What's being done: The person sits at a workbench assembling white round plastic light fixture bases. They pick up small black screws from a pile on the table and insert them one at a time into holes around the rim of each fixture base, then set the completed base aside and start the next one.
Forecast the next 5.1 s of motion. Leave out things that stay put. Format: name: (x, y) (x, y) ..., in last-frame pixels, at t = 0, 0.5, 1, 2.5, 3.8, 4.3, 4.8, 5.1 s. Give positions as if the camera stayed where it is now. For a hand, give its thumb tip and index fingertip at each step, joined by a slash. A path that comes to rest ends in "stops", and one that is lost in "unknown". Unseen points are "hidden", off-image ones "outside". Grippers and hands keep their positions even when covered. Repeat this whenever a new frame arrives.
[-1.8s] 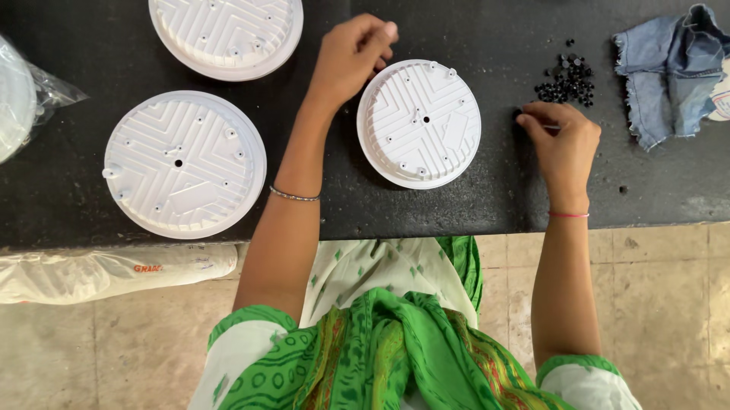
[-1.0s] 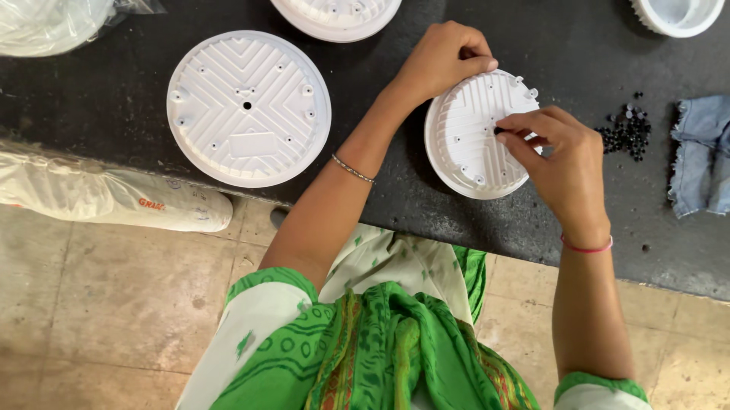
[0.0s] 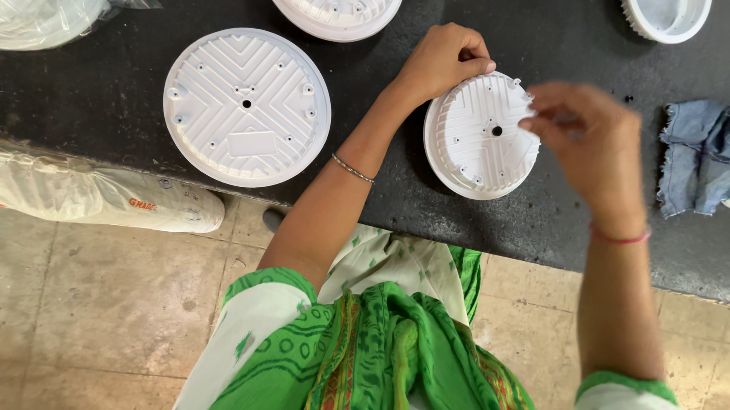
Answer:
white round fixture base: (485, 133) (487, 140) (507, 123) (652, 174) outside outside hidden hidden
left hand: (493, 65)/(484, 65) (496, 70)/(487, 69) (520, 54)/(513, 52) outside/(709, 71) outside outside outside outside
right hand: (519, 124)/(532, 93) (501, 144)/(507, 57) (520, 125)/(528, 44) (725, 225)/(688, 203) outside outside unknown

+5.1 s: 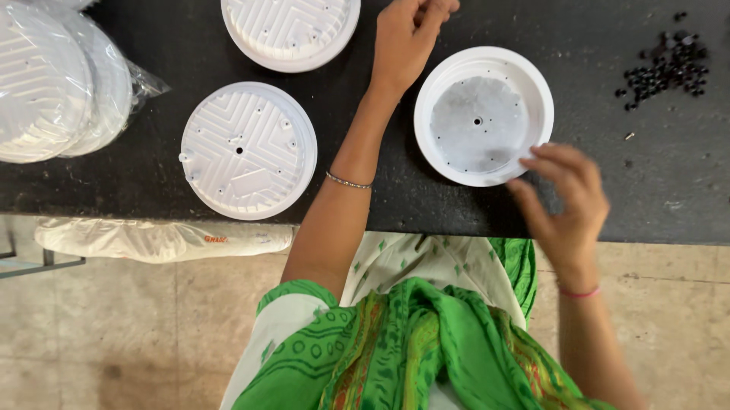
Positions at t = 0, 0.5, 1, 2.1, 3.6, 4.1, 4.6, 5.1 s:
white round fixture base: (484, 116) (503, 100) (504, 116) (462, 111) (487, 117) (491, 114) (495, 111) (499, 108)
small metal screw: hidden hidden hidden hidden (519, 132) (512, 111) (522, 46) (504, 40)
left hand: outside outside/(473, 5) (517, 56)/(532, 52) (487, 42)/(485, 53) (472, 30)/(453, 58) (470, 25)/(453, 49) (467, 11)/(454, 36) outside/(455, 20)
right hand: (508, 175)/(523, 156) (516, 172)/(515, 159) (592, 147)/(582, 124) (634, 105)/(640, 89) (524, 138)/(529, 125) (522, 119)/(523, 108) (534, 47)/(539, 39) (518, 42)/(516, 26)

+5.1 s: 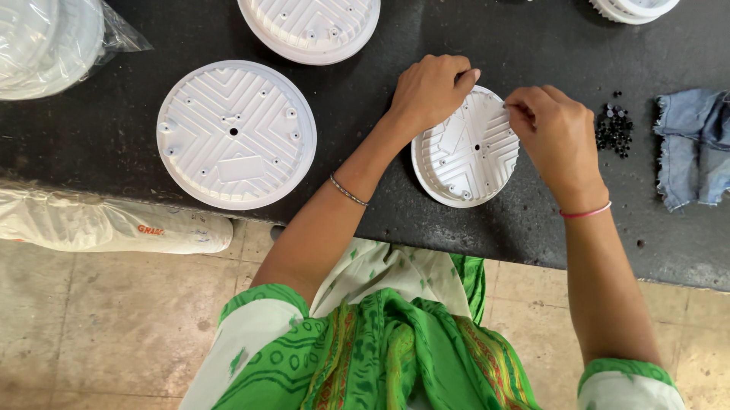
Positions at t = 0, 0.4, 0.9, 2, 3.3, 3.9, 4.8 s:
white round fixture base: (467, 146) (465, 147) (468, 153) (503, 139) (495, 147) (501, 141) (502, 155)
small metal screw: (504, 106) (501, 107) (513, 114) (538, 84) (514, 91) (517, 81) (523, 99)
left hand: (476, 70)/(465, 82) (475, 72)/(461, 86) (480, 79)/(465, 95) (498, 53)/(481, 69) (496, 70)/(478, 86) (507, 63)/(486, 82) (510, 79)/(487, 95)
right hand: (512, 109)/(513, 99) (510, 108)/(508, 104) (522, 119)/(524, 109) (552, 100)/(557, 95) (522, 99)/(525, 84) (528, 85)/(528, 70) (528, 104)/(535, 95)

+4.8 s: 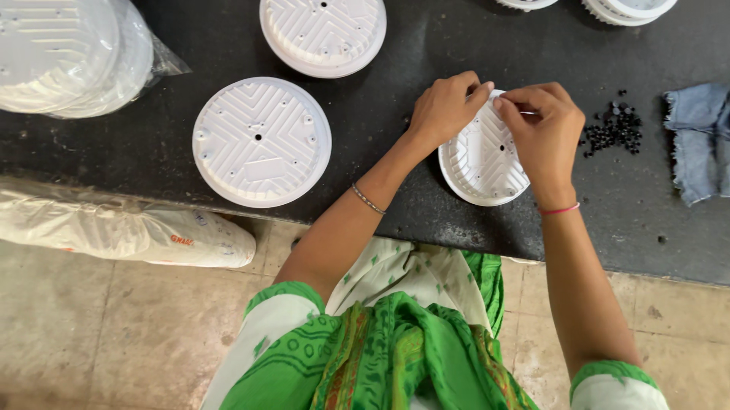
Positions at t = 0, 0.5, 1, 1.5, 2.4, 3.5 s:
white round fixture base: (490, 147) (486, 156) (484, 160) (493, 159) (489, 155) (485, 157)
small metal screw: (497, 98) (491, 104) (499, 157) (507, 212) (494, 206) (492, 205)
left hand: (490, 86)/(476, 99) (485, 90)/(470, 102) (484, 98)/(468, 109) (492, 98)/(475, 109) (487, 98)/(474, 108) (483, 101)/(471, 112)
right hand: (502, 101)/(507, 94) (503, 111)/(505, 108) (524, 148)/(522, 142) (513, 217)/(519, 211) (501, 210)/(502, 207) (494, 207)/(501, 205)

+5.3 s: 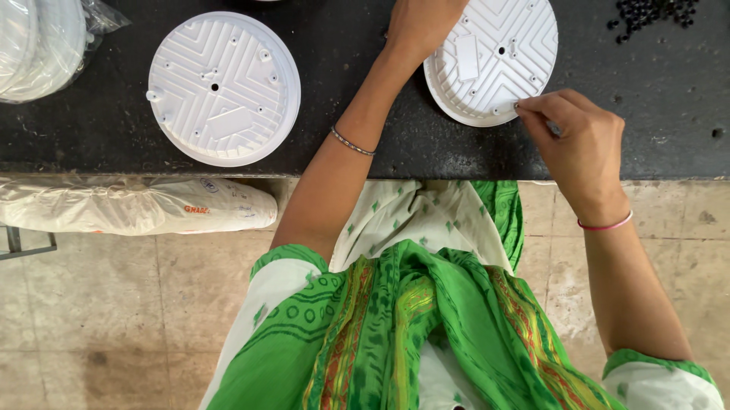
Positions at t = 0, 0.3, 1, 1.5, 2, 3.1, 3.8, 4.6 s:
white round fixture base: hidden (491, 56) (501, 43) (534, 27) (509, 46) outside outside outside
right hand: (526, 113)/(529, 109) (527, 113)/(533, 107) (527, 103)/(543, 110) (544, 37)/(560, 41) (594, 74)/(601, 77) outside outside (725, 84)/(728, 80)

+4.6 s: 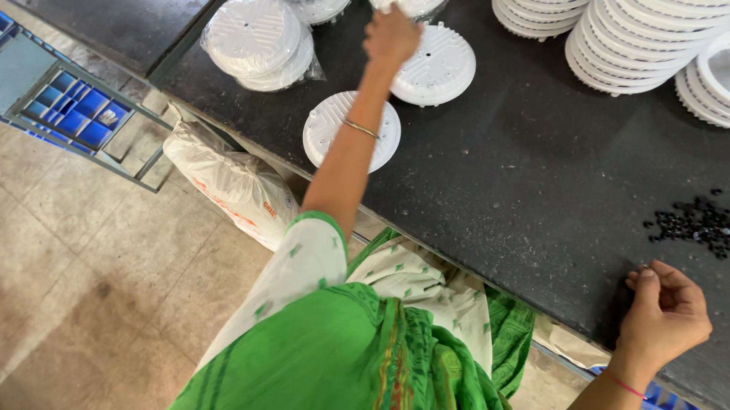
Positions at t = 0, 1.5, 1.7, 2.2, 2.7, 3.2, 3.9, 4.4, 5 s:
white round fixture base: (719, 71) (719, 71) (719, 71) outside outside (541, 124) (499, 112) (509, 115) (544, 131)
white round fixture base: (432, 65) (526, 124) (495, 136) stops
right hand: (648, 277)/(649, 274) (618, 161)/(625, 155) (662, 88)/(668, 80) outside outside (607, 28)/(596, 22) (641, 65)/(645, 55) (653, 92)/(659, 84) (605, 95)/(616, 95)

